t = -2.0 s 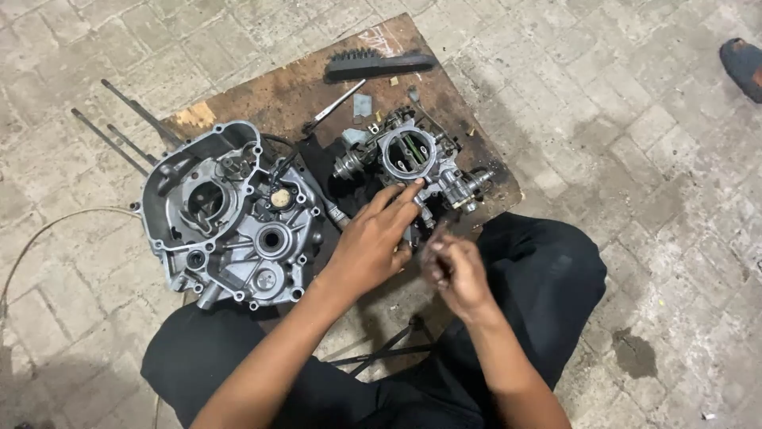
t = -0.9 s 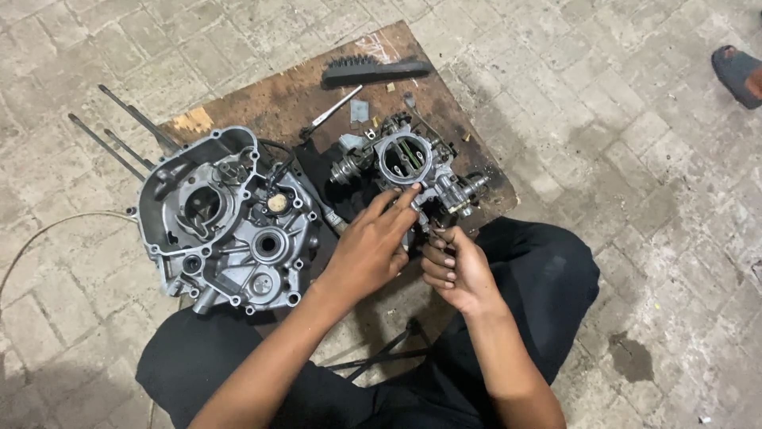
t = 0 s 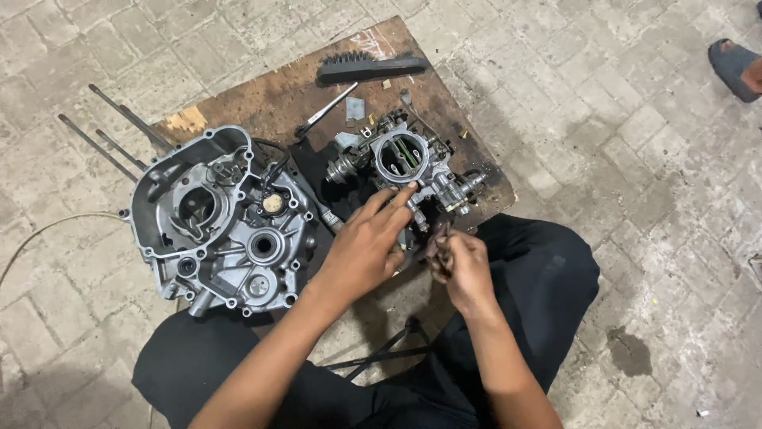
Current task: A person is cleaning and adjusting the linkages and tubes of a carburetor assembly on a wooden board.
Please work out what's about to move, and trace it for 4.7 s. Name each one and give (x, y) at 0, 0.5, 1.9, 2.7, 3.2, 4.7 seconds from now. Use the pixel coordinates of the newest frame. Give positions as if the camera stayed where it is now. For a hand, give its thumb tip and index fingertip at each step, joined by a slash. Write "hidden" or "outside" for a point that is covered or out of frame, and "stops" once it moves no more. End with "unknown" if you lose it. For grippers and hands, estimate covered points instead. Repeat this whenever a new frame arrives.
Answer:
metal carburetor assembly: (405, 173) (405, 176) (388, 179) (397, 182) (399, 173) (353, 195)
small piece of brown sandpaper: (439, 232) (502, 201) (474, 144) (497, 161) (501, 144) (387, 225)
left hand: (389, 247)/(402, 223) (411, 245)/(404, 220) (400, 256)/(397, 221) (445, 249)/(453, 208) (461, 230)/(463, 186) (391, 249)/(347, 223)
right hand: (438, 237)/(436, 254) (499, 197)/(505, 185) (475, 139)/(466, 137) (499, 171)/(485, 165) (510, 154)/(491, 149) (395, 226)/(399, 230)

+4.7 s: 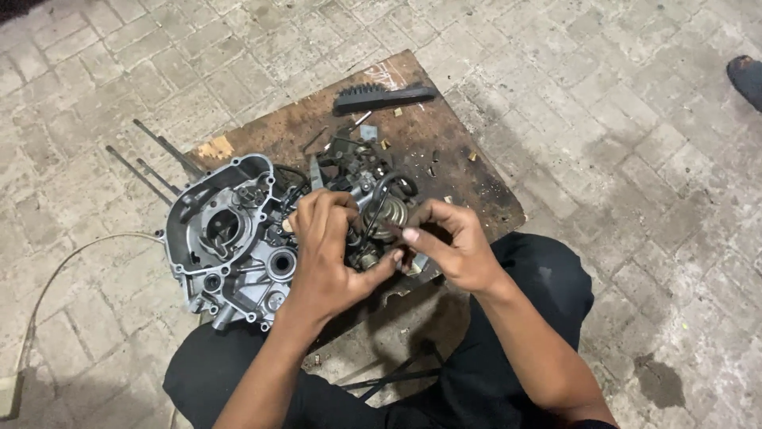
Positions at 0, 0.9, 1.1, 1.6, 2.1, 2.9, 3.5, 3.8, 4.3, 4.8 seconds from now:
metal carburetor assembly: (367, 203) (346, 199) (349, 194) (346, 197) (349, 198) (349, 198) (351, 198) (356, 197) (355, 195) (345, 193)
small piece of brown sandpaper: (398, 231) (384, 233) (383, 228) (380, 225) (385, 226) (386, 239) (393, 225) (420, 251) (420, 227) (397, 229)
left hand: (401, 253)/(361, 228) (360, 246)/(342, 232) (355, 241)/(337, 230) (355, 238)/(337, 231) (356, 242)/(339, 235) (357, 238)/(341, 238) (359, 243)/(344, 241) (359, 246)/(342, 243) (363, 244)/(347, 238) (359, 234)/(341, 225)
right hand: (405, 233)/(409, 236) (399, 217)/(392, 221) (392, 216)/(384, 222) (397, 206)/(380, 208) (399, 207)/(388, 215) (399, 231)/(388, 238) (404, 208)/(391, 219) (432, 244)/(424, 250) (432, 232)/(427, 231) (409, 230)/(398, 232)

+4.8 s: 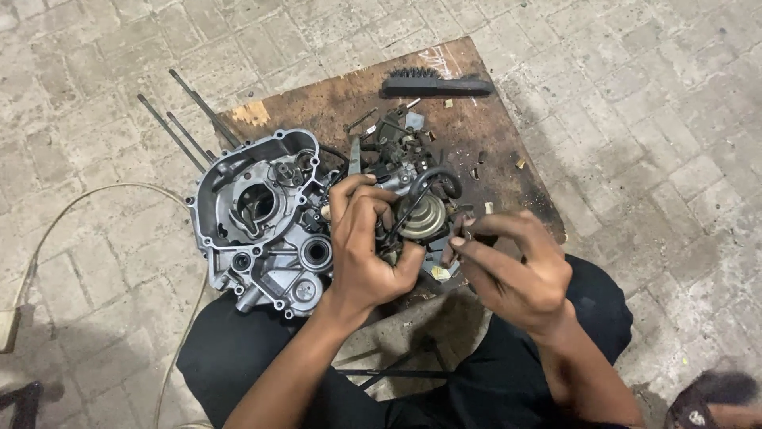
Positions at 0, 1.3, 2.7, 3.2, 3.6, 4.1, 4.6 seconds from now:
small piece of brown sandpaper: (454, 241) (417, 235) (440, 228) (440, 226) (441, 221) (446, 237) (433, 253)
left hand: (410, 239)/(393, 227) (421, 234)/(396, 225) (418, 238)/(390, 236) (413, 247)/(396, 238) stops
right hand: (465, 243)/(456, 245) (444, 218)/(419, 224) (454, 227)/(441, 234) (460, 222)/(443, 229) (464, 219)/(443, 226) (470, 236)/(451, 244) (451, 238)/(431, 252)

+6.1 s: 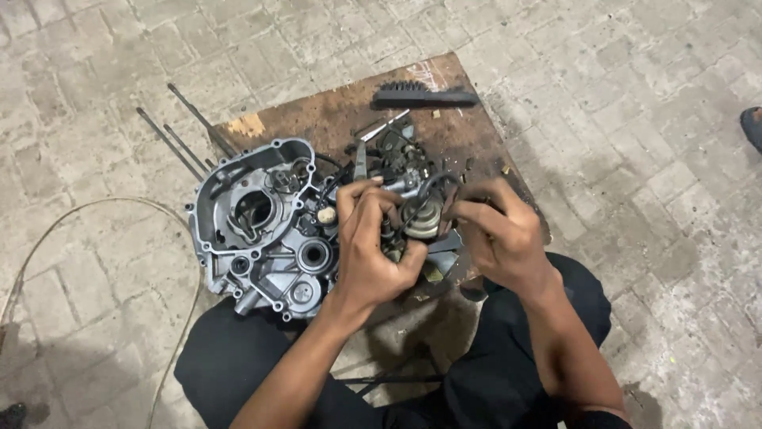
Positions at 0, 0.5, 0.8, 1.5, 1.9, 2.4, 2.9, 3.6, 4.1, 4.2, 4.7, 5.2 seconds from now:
small piece of brown sandpaper: (446, 217) (448, 225) (439, 235) (479, 220) (458, 219) (451, 220) (459, 220) (476, 216) (456, 235) (457, 235) (461, 226) (456, 228)
right hand: (466, 203)/(449, 212) (460, 217)/(444, 225) (454, 226)/(442, 221) (482, 220)/(483, 214) (464, 234)/(471, 214) (465, 211)/(458, 221) (469, 214)/(459, 220) (487, 212)/(473, 211) (466, 244)/(463, 241) (469, 242)/(463, 241) (482, 224)/(467, 231) (476, 222)/(459, 232)

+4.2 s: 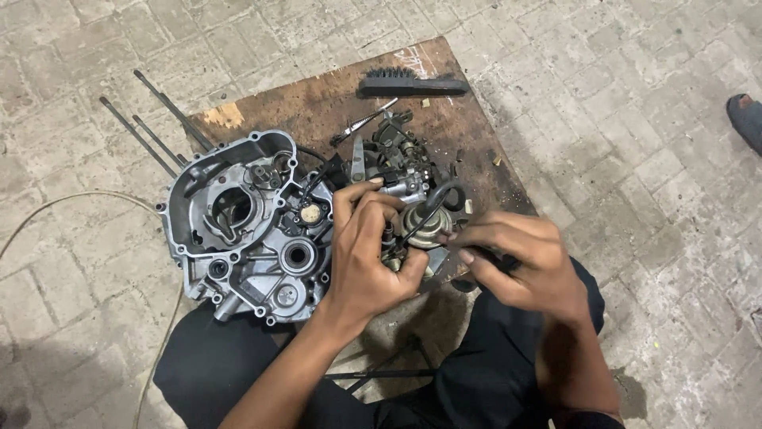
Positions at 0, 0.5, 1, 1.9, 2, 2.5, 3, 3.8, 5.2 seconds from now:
small piece of brown sandpaper: (449, 240) (454, 229) (448, 232) (421, 246) (426, 245) (423, 238) (419, 242) (448, 244) (434, 213)
left hand: (416, 242)/(401, 233) (413, 237)/(398, 229) (410, 242)/(393, 235) (424, 245)/(408, 237) (417, 245)/(405, 233) (415, 244)/(408, 231) (412, 244)/(401, 234) (420, 244)/(407, 233) (394, 243)/(377, 232)
right hand: (462, 247)/(455, 245) (476, 227)/(460, 235) (469, 226)/(451, 236) (439, 239)/(425, 243) (450, 244)/(438, 247) (439, 233)/(422, 236) (448, 238)/(424, 241) (460, 240)/(448, 246) (451, 212)/(434, 213)

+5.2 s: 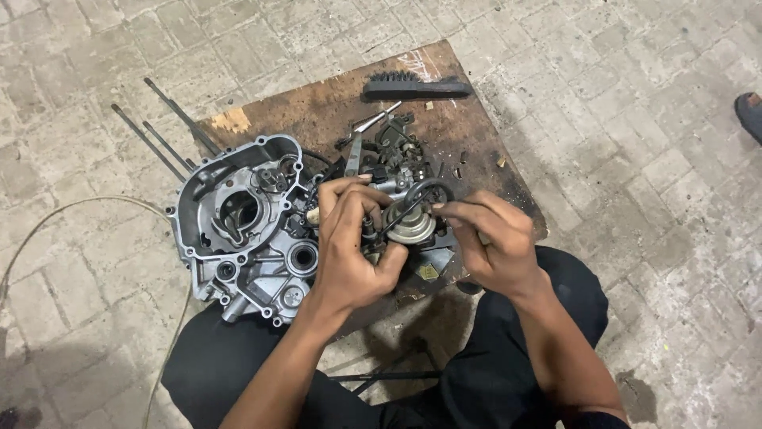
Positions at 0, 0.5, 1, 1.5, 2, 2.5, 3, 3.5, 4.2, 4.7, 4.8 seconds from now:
small piece of brown sandpaper: (437, 211) (439, 207) (428, 225) (404, 241) (459, 221) (442, 214) (444, 231) (442, 225) (441, 218) (438, 238) (438, 217)
left hand: (398, 241)/(381, 230) (396, 240)/(377, 229) (391, 239)/(375, 230) (398, 236)/(378, 231) (399, 243)/(381, 235) (411, 248)/(395, 244) (409, 250)/(396, 233) (407, 246)/(390, 240) (406, 254)/(393, 242) (399, 251)/(390, 224) (405, 255)/(395, 228)
right hand: (453, 210)/(436, 211) (458, 211)/(438, 203) (452, 229)/(418, 222) (437, 246)/(398, 235) (472, 236)/(459, 220) (450, 217)/(432, 210) (462, 256)/(444, 226) (455, 230)/(438, 226) (448, 221)/(430, 219) (447, 253)/(435, 233) (442, 233)/(436, 218)

